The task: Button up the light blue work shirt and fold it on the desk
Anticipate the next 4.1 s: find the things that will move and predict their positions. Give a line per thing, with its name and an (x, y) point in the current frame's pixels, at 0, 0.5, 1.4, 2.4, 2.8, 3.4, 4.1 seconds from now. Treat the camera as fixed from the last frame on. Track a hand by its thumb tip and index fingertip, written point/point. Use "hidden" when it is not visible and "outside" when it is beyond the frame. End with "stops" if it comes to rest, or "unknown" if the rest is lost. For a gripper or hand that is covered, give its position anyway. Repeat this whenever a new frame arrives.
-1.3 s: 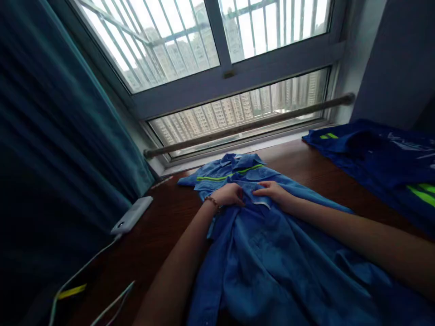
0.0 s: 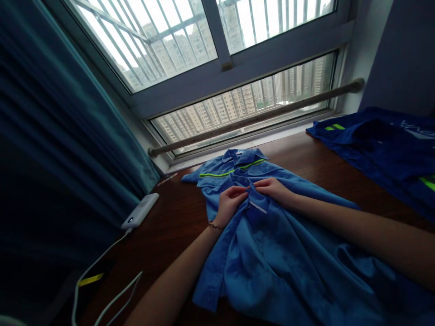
left hand: (249, 194)/(247, 191) (249, 193)/(246, 192) (248, 196)/(250, 196) (247, 195)/(240, 191) (246, 198)/(251, 191) (227, 184)/(232, 185) (226, 234)/(226, 226)
right hand: (254, 191)/(248, 188) (252, 193)/(248, 191) (250, 196)/(251, 196) (248, 197)/(250, 194) (249, 193)/(249, 193) (256, 205)/(248, 198) (251, 209)/(248, 201)

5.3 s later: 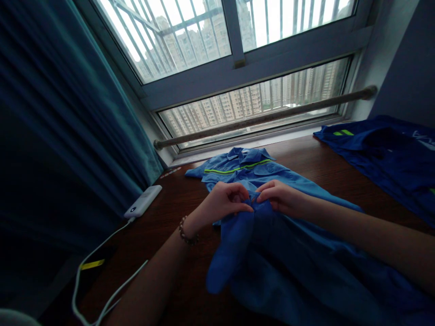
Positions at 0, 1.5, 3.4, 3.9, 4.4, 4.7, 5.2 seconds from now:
left hand: (254, 211)/(248, 203) (255, 208)/(252, 193) (248, 205)/(259, 202) (253, 200)/(257, 202) (242, 193)/(246, 190) (242, 191)/(245, 189) (257, 245)/(251, 236)
right hand: (257, 202)/(260, 202) (252, 201)/(248, 204) (256, 197)/(261, 200) (256, 193)/(259, 196) (271, 228)/(262, 215) (271, 203)/(265, 196) (273, 189)/(261, 187)

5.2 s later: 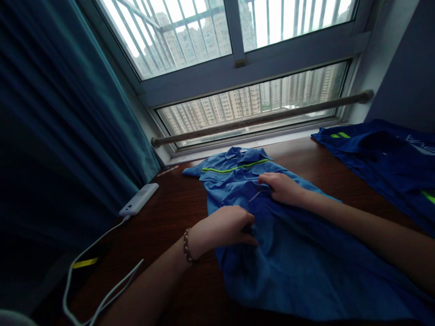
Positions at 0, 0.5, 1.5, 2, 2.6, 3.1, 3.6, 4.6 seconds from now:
left hand: (254, 245)/(248, 236) (256, 206)/(246, 206) (262, 207)/(247, 201) (259, 205)/(245, 203) (258, 205)/(250, 207) (254, 201)/(255, 200) (253, 207)/(259, 206) (249, 204)/(248, 199)
right hand: (270, 189)/(259, 187) (255, 189)/(267, 190) (256, 191)/(253, 188) (255, 187)/(252, 191) (256, 203)/(256, 194) (258, 194)/(264, 183) (258, 196)/(269, 186) (299, 243)/(281, 214)

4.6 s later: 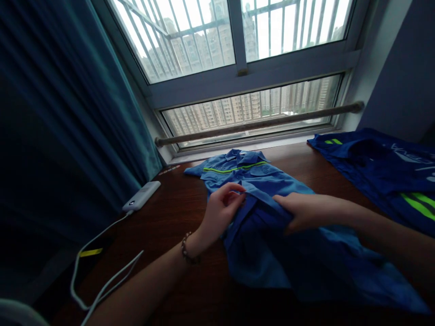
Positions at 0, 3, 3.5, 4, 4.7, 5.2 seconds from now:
light blue work shirt: (262, 222) (251, 230) (254, 226) stops
left hand: (246, 197)/(245, 194) (249, 180)/(244, 168) (230, 163)/(236, 168) (237, 172)/(229, 165) (195, 174)/(192, 174) (196, 174)/(195, 174)
right hand: (289, 233)/(275, 209) (268, 182)/(271, 182) (279, 159)/(277, 155) (302, 166)/(306, 159) (305, 160)/(316, 155) (308, 162)/(311, 159)

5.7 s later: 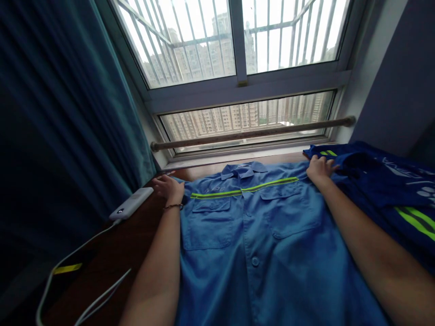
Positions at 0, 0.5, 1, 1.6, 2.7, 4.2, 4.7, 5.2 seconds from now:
left hand: (181, 180)/(166, 176) (226, 184)/(224, 179) (237, 181)/(240, 181) (241, 183)/(242, 176) (246, 185)/(246, 180) (182, 175)/(177, 171) (184, 188)/(179, 187) (165, 186)/(163, 184)
right hand: (314, 163)/(315, 159) (264, 182)/(265, 175) (255, 183)/(254, 183) (251, 190)/(247, 183) (327, 164)/(333, 161) (271, 181)/(272, 176) stops

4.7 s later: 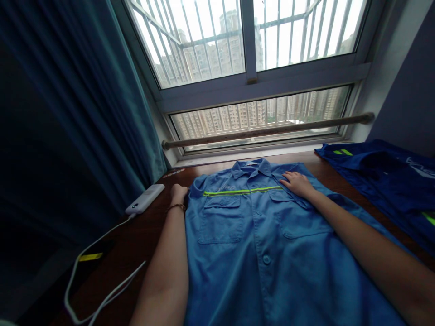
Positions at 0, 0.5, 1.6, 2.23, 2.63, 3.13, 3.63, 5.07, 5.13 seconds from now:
light blue work shirt: (262, 237) (261, 237) (262, 237) (262, 237) (263, 236) (261, 233) (262, 204) (284, 256) (286, 263)
left hand: (194, 185)/(189, 184) (176, 183)/(174, 181) (224, 183)/(221, 179) (231, 184)/(227, 177) (232, 187)/(230, 179) (215, 177)/(210, 177) (207, 137)/(204, 134) (160, 310)/(189, 283) (162, 313)/(197, 277)
right hand: (280, 181)/(282, 175) (281, 181)/(282, 175) (280, 181)/(282, 175) (286, 174)/(291, 169) (287, 173)/(291, 168) unknown

